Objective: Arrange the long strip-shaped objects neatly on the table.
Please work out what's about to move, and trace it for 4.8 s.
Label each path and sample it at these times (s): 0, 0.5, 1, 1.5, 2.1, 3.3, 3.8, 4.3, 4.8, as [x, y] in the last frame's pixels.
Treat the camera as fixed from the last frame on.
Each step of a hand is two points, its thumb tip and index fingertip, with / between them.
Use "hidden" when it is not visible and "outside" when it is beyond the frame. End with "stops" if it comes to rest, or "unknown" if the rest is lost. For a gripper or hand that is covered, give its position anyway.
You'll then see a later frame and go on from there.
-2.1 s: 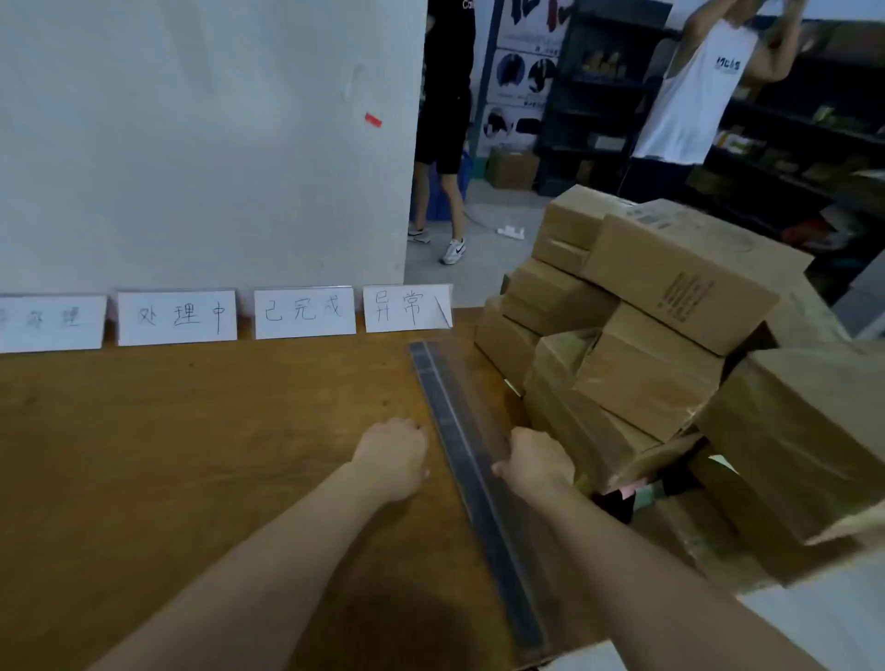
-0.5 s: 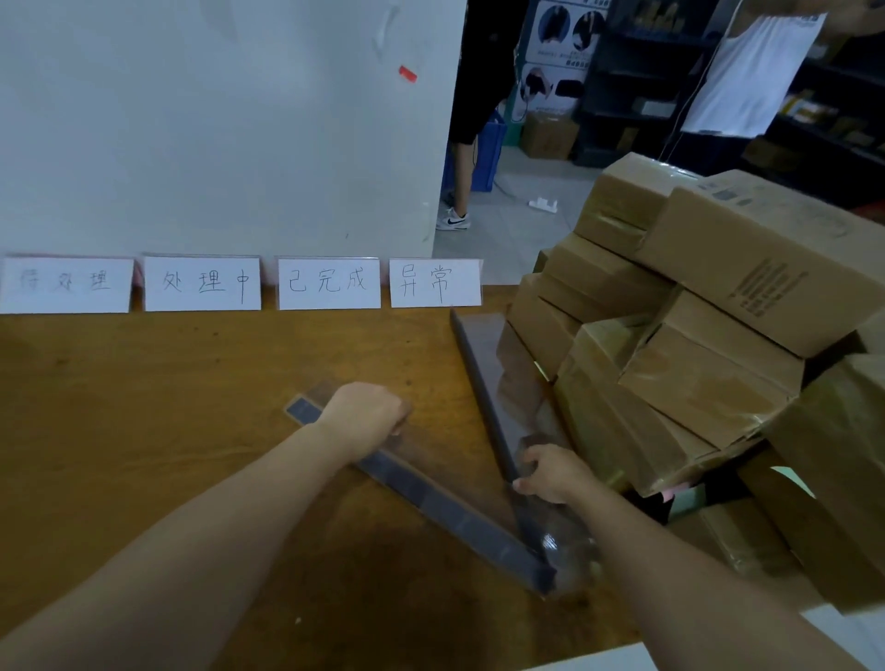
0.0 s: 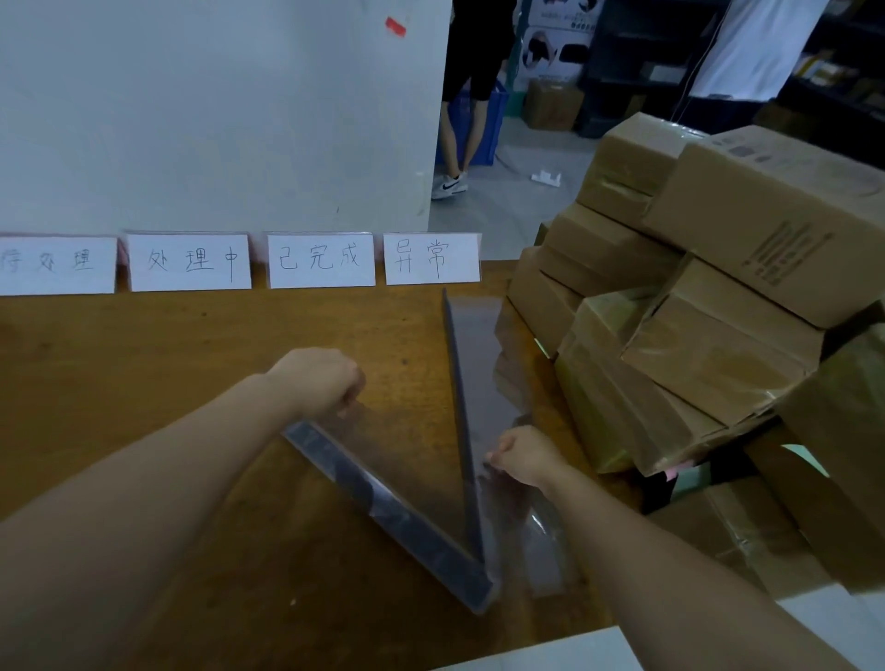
clear plastic divider with dark strip: [387, 494] [377, 503] [329, 488] [167, 476] outside outside outside outside outside
clear plastic divider with dark strip: [495, 429] [495, 442] [484, 429] [396, 390] [187, 436] [53, 435] outside outside outside
left hand: [344, 396]/[346, 406] [345, 396]/[349, 405] [303, 412]/[303, 424] [158, 419]/[166, 423] outside outside outside outside outside
right hand: [489, 456]/[497, 459] [493, 482]/[548, 468] [510, 399]/[515, 402] [432, 352]/[430, 353] [224, 395]/[226, 384] [95, 405]/[104, 405] [28, 425]/[39, 429] [20, 422]/[39, 411] [19, 416]/[42, 401]

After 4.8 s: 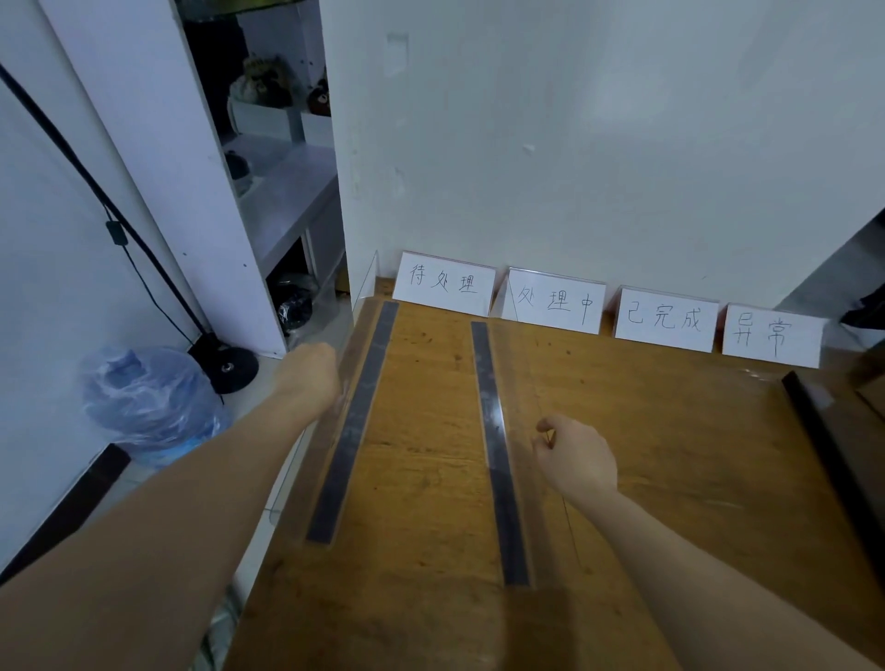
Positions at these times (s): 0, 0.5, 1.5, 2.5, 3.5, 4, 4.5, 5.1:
clear plastic divider with dark strip: [348, 415] [348, 415] [348, 415] [349, 415] [379, 370] stops
left hand: [311, 383]/[312, 383] [320, 383]/[320, 375] [325, 383]/[321, 388] [325, 386]/[316, 376] [405, 365]/[407, 317] [538, 362]/[555, 333] [763, 452]/[778, 425] outside
right hand: [537, 433]/[537, 421] [542, 433]/[541, 433] [517, 430]/[521, 429] [511, 425]/[529, 414] [532, 400]/[555, 375] [664, 433]/[687, 392] outside outside

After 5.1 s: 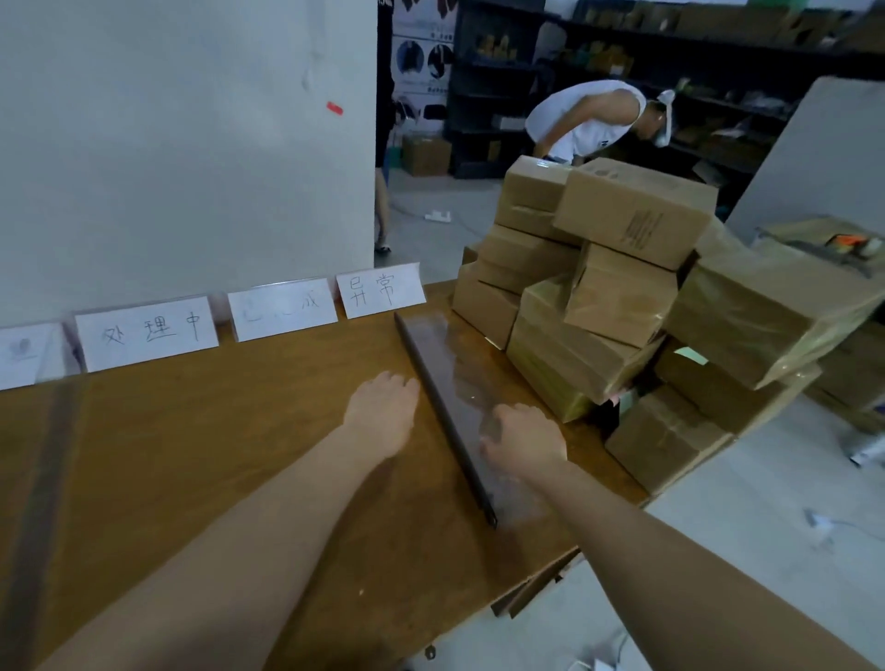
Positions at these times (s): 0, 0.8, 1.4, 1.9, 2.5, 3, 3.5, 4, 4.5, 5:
clear plastic divider with dark strip: hidden [464, 420] [443, 426] [418, 435] [410, 444] [400, 445] [348, 469] [298, 504] [232, 509] [208, 495]
clear plastic divider with dark strip: hidden [472, 422] [452, 426] [428, 432] [418, 441] [418, 431] [406, 437] [396, 443] [338, 438] [302, 432]
clear plastic divider with dark strip: [459, 412] [476, 425] [451, 429] [426, 436] [416, 447] [418, 437] [409, 441] [403, 444] stops
left hand: [412, 412]/[413, 386] [433, 429]/[438, 425] [402, 445]/[410, 433] [406, 448]/[399, 431] [399, 416]/[407, 391] [392, 408]/[366, 376] [331, 430]/[339, 431] [277, 462]/[285, 467] [210, 471]/[224, 472] [194, 454]/[208, 458]
right hand: [481, 438]/[491, 419] [491, 440]/[510, 426] [473, 435]/[492, 429] [435, 420]/[444, 421] [410, 424]/[425, 436] [416, 414]/[423, 401] [414, 403]/[423, 417] [393, 403]/[400, 420] [343, 404]/[353, 423] [312, 413]/[324, 430]

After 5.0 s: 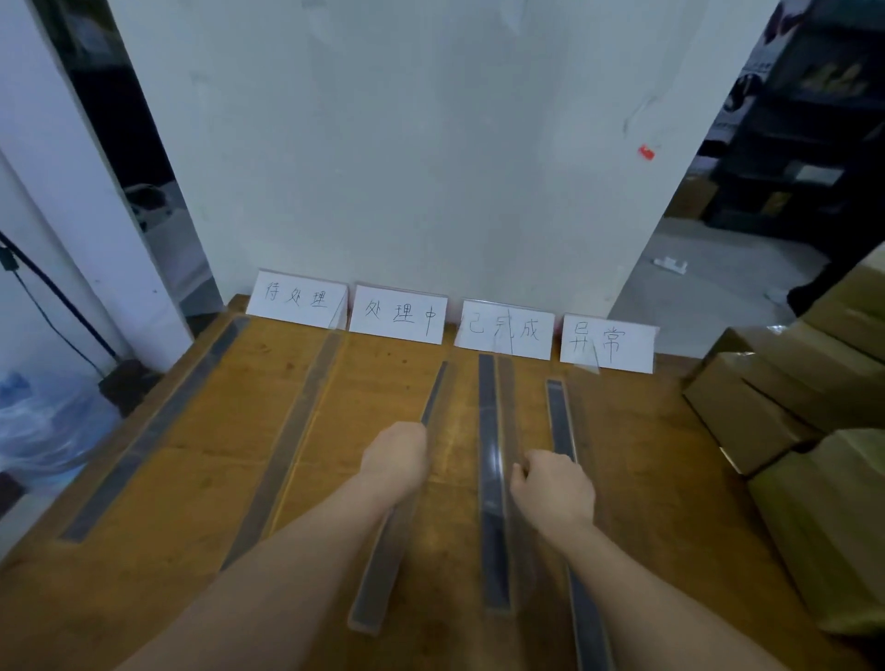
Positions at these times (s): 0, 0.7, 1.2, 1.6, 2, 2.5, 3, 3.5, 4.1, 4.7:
clear plastic divider with dark strip: [407, 491] [435, 474] [462, 468] [464, 468] [473, 470] [483, 465] [482, 466] [483, 465] [478, 465] [477, 471]
clear plastic divider with dark strip: [501, 475] [509, 483] [532, 485] [532, 482] [580, 494] [590, 493] stops
left hand: [409, 449]/[416, 457] [431, 490]/[437, 492] [444, 476]/[457, 483] [445, 480]/[457, 483] [449, 473]/[464, 481] [457, 467]/[472, 477] [457, 462]/[469, 474] [458, 462]/[470, 472] [457, 458]/[465, 471] [468, 464]/[466, 476]
right hand: [517, 460]/[522, 484] [534, 487]/[537, 496] [568, 482]/[571, 496] [590, 489]/[588, 502] [648, 507]/[647, 519] [650, 497]/[651, 519] [637, 493]/[640, 516] [631, 490]/[632, 509] [622, 493]/[626, 509] [626, 495]/[631, 514]

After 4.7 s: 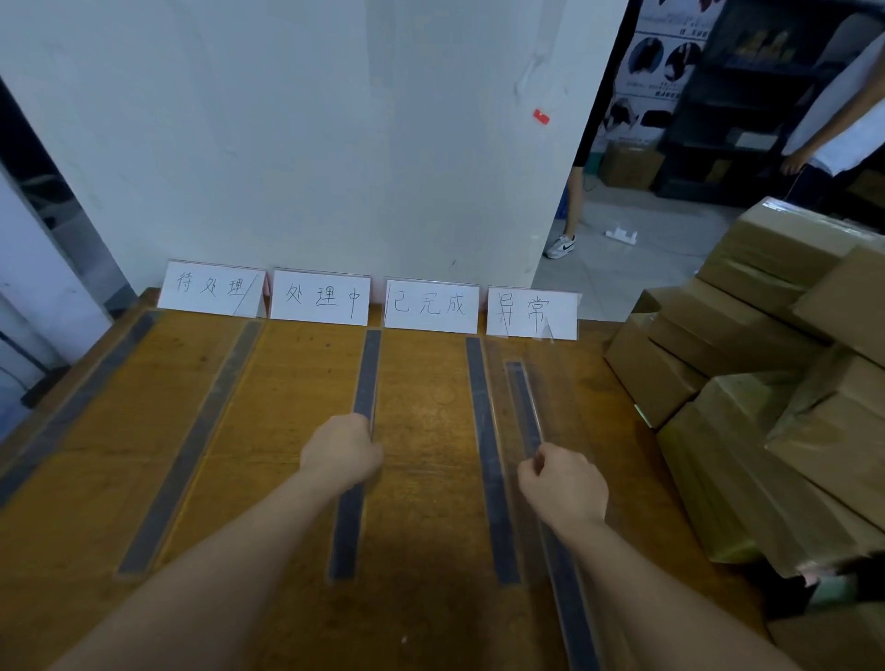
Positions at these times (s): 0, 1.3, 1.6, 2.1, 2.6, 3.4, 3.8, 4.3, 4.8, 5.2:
clear plastic divider with dark strip: [550, 505] [550, 505] [550, 505] [550, 505] [550, 505] [550, 505] [550, 505] [572, 508] [606, 512] [615, 512]
left hand: [372, 441]/[369, 453] [349, 442]/[353, 454] [350, 442]/[357, 454] [358, 439]/[361, 449] [373, 438]/[362, 447] [416, 413]/[401, 381] [491, 420]/[483, 389] [577, 441]/[572, 423] [620, 474]/[616, 478] [667, 483]/[645, 480]
right hand: [525, 457]/[530, 474] [527, 454]/[529, 465] [528, 454]/[530, 465] [530, 452]/[530, 463] [528, 453]/[532, 459] [542, 435]/[548, 421] [597, 481]/[611, 475] [632, 510]/[632, 517] [668, 516]/[669, 509] [685, 510]/[684, 514]

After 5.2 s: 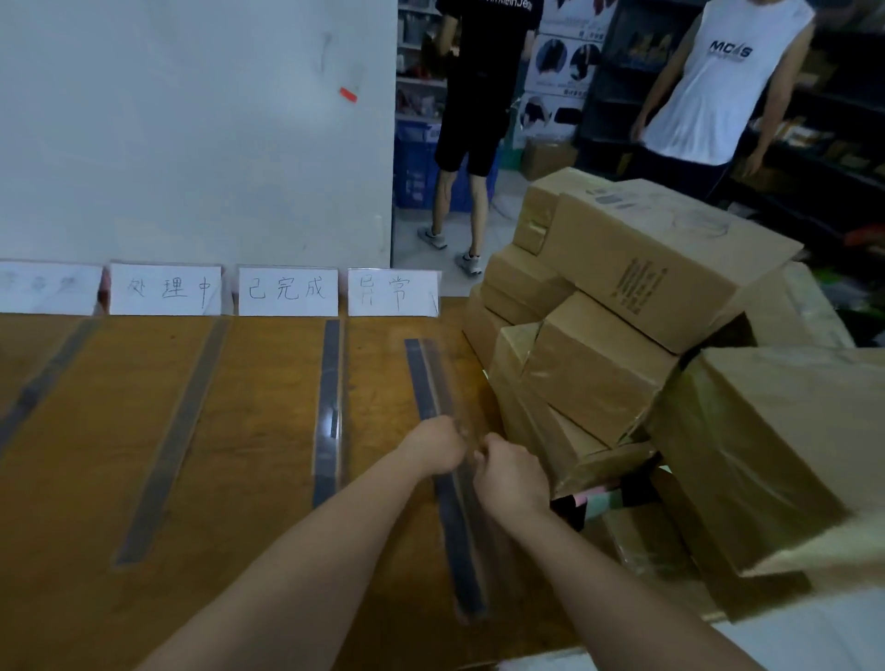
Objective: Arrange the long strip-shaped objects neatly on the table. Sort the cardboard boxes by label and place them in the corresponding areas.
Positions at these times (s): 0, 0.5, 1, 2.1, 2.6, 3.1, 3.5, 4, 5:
clear plastic divider with dark strip: [455, 470] [452, 460] [458, 444] [463, 420] [467, 420] [470, 422] [474, 427] [473, 444] [473, 444]
left hand: [459, 429]/[452, 431] [487, 433]/[476, 432] [479, 427]/[477, 411] [499, 423]/[494, 385] [499, 423]/[485, 387] [497, 427]/[480, 402] [467, 435]/[465, 423] [412, 421]/[414, 408] [600, 271]/[603, 210]
right hand: [474, 452]/[476, 456] [486, 471]/[482, 479] [478, 477]/[473, 475] [503, 464]/[499, 456] [514, 491]/[510, 497] [506, 491]/[513, 470] [492, 481]/[489, 462] [456, 457]/[462, 418] [679, 303]/[744, 215]

